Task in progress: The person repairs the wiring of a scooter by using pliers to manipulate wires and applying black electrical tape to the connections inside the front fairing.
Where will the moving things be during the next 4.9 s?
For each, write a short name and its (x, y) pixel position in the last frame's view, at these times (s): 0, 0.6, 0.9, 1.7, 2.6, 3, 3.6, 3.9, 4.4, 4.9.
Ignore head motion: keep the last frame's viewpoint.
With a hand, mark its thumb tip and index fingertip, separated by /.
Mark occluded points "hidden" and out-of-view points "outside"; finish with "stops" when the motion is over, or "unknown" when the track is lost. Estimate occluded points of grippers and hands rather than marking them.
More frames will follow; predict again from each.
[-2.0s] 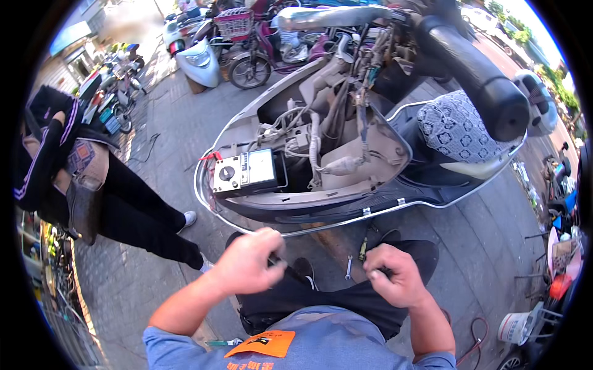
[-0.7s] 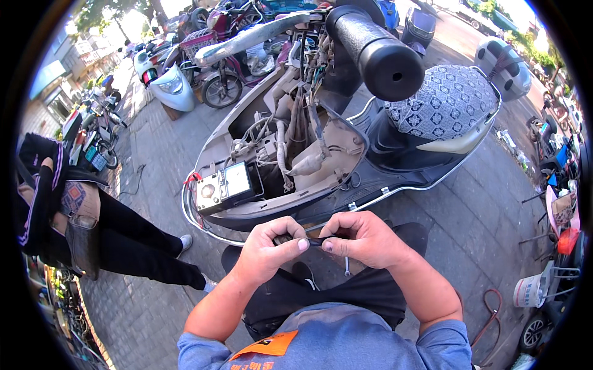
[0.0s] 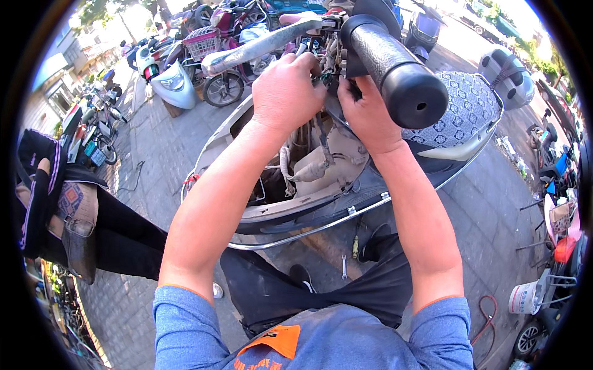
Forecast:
roll of black electrical tape: (354, 90) (328, 79) (327, 79) (324, 79) (329, 87) (326, 84) (327, 83) (325, 82) (327, 74) (344, 85)
scooter wire bundle: (329, 83) (323, 81) (323, 82) (319, 89) (322, 90) (319, 95) (321, 95) (319, 94) (320, 90) (318, 107)
left hand: (317, 84)/(312, 72) (319, 83)/(312, 79) (318, 82)/(314, 73) (316, 77)/(317, 78) (315, 78)/(317, 72) (314, 84)/(320, 72) (316, 83)/(312, 87) (313, 77)/(308, 81) (314, 63)/(313, 67) (329, 72)/(342, 69)
right hand: (340, 84)/(353, 81) (336, 80)/(337, 73) (335, 84)/(334, 77) (333, 84)/(332, 81) (340, 70)/(333, 75) (325, 67)/(335, 77) (332, 70)/(342, 77) (334, 71)/(342, 77) (325, 79)/(329, 85) (319, 85)/(336, 75)

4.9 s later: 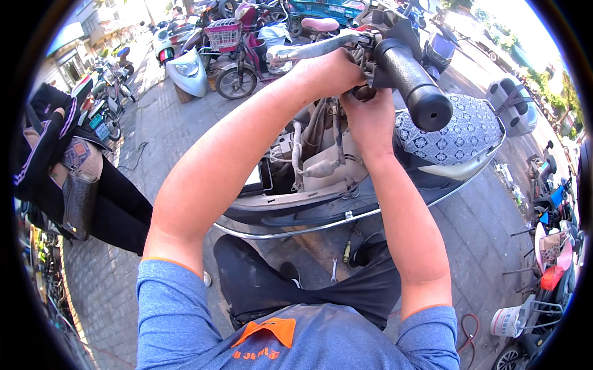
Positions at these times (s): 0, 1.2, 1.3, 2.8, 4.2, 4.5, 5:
roll of black electrical tape: (362, 92) (352, 91) (352, 91) (345, 88) hidden hidden (354, 92)
scooter wire bundle: (337, 109) (340, 99) (340, 99) (342, 98) (340, 121) (339, 122) (346, 103)
left hand: (351, 79)/(363, 78) (341, 84)/(340, 85) (341, 82)/(338, 83) (327, 82)/(334, 92) (361, 90)/(352, 86) (365, 89)/(355, 80) (345, 84)/(339, 85)
right hand: (340, 90)/(356, 83) (349, 94)/(348, 102) (348, 95)/(347, 102) (356, 75)/(356, 86) (344, 89)/(351, 77) (345, 88)/(352, 80) (362, 87)/(360, 90)

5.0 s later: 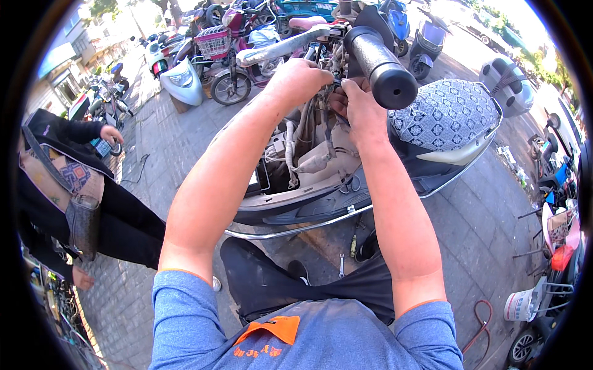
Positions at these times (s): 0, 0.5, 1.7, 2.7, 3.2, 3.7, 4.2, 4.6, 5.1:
roll of black electrical tape: (338, 86) (333, 87) (340, 92) (332, 85) (352, 85) (352, 85) (335, 82) (334, 84) (348, 84)
scooter wire bundle: (331, 97) (330, 98) (335, 90) (326, 91) (326, 108) (327, 117) (328, 100) stops
left hand: (328, 79)/(323, 81) (323, 81)/(328, 82) (328, 91)/(324, 86) (313, 77)/(313, 71) (334, 86)/(339, 79) (335, 86)/(334, 77) (330, 87)/(321, 85) (321, 85)/(326, 84) (330, 79)/(324, 78)

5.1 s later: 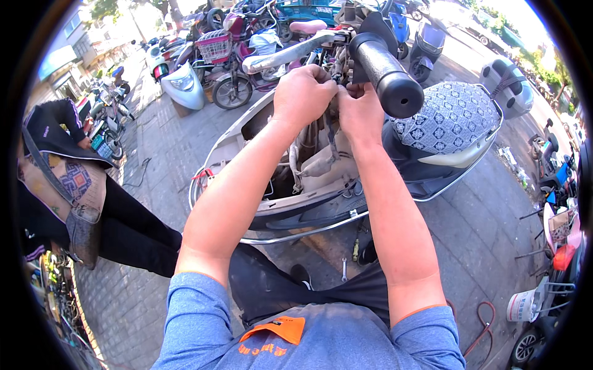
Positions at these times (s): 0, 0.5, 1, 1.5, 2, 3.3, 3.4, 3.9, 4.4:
roll of black electrical tape: (350, 90) (344, 92) (338, 94) (337, 92) hidden (336, 87) (336, 87) hidden hidden
small dark-handled pliers: hidden hidden hidden hidden hidden hidden hidden (287, 164) (280, 261)
left hand: (333, 84)/(326, 83) (334, 101)/(328, 94) (333, 95)/(326, 95) (334, 92)/(329, 98) (336, 84)/(330, 78) (327, 81)/(332, 78) (327, 82)/(332, 79) (289, 146)/(295, 144) (296, 254)/(300, 260)
right hand: (337, 90)/(349, 82) (339, 82)/(331, 89) (342, 83)/(343, 92) (340, 80)/(340, 91) (336, 82)/(330, 90) (339, 82)/(342, 85) (338, 82)/(339, 86) (335, 83)/(332, 90) (338, 87)/(335, 93)

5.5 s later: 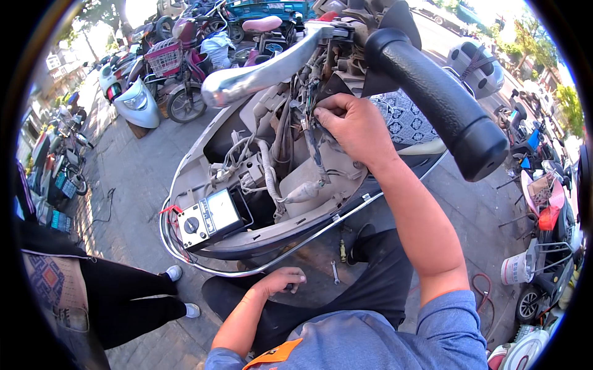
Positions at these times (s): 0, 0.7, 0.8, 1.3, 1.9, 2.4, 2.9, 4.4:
scooter wire bundle: (309, 113) (309, 111) (304, 108) (297, 107) (299, 101) (296, 103) (296, 104) (303, 102)
left hand: (306, 282)/(305, 285) (309, 114)/(289, 96) (305, 111)/(289, 97) (294, 96)/(297, 95) (295, 104)/(298, 96) (291, 104)/(295, 99) (292, 101)/(296, 95) (305, 84)/(306, 75)
right hand: (321, 112)/(321, 109) (317, 115)/(312, 109) (317, 115)/(312, 112) (323, 113)/(322, 107) (310, 93)/(323, 80) (303, 96)/(322, 78) (305, 93)/(322, 84) (315, 92)/(324, 86)

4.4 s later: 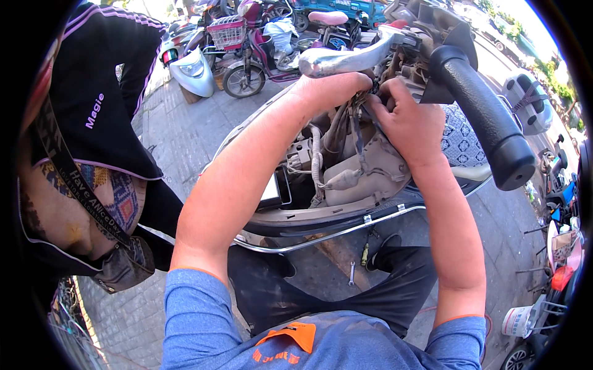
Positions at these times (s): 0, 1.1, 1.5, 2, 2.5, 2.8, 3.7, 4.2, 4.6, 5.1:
small dark-handled pliers: hidden hidden hidden hidden (265, 284) (264, 285) (303, 274) (304, 272) stops
scooter wire bundle: (361, 102) (361, 117) (362, 114) (358, 111) (358, 111) (358, 111) (358, 111) (358, 111) (358, 111) hidden
left hand: (367, 86)/(368, 77) (369, 97)/(381, 77) (368, 100)/(372, 77) (292, 195)/(300, 194) (265, 268)/(278, 273) (264, 270)/(279, 274) (317, 269)/(321, 275) (347, 276)/(347, 276) (340, 262)/(341, 261) (313, 258)/(315, 258)
right hand: (374, 95)/(384, 91) (386, 107)/(388, 104) (387, 112)/(390, 110) (391, 232)/(392, 230) (358, 254)/(357, 255) (353, 267)/(357, 267) (333, 304)/(339, 304) (353, 296)/(359, 293) (347, 268)/(347, 261) (369, 228)/(371, 226)

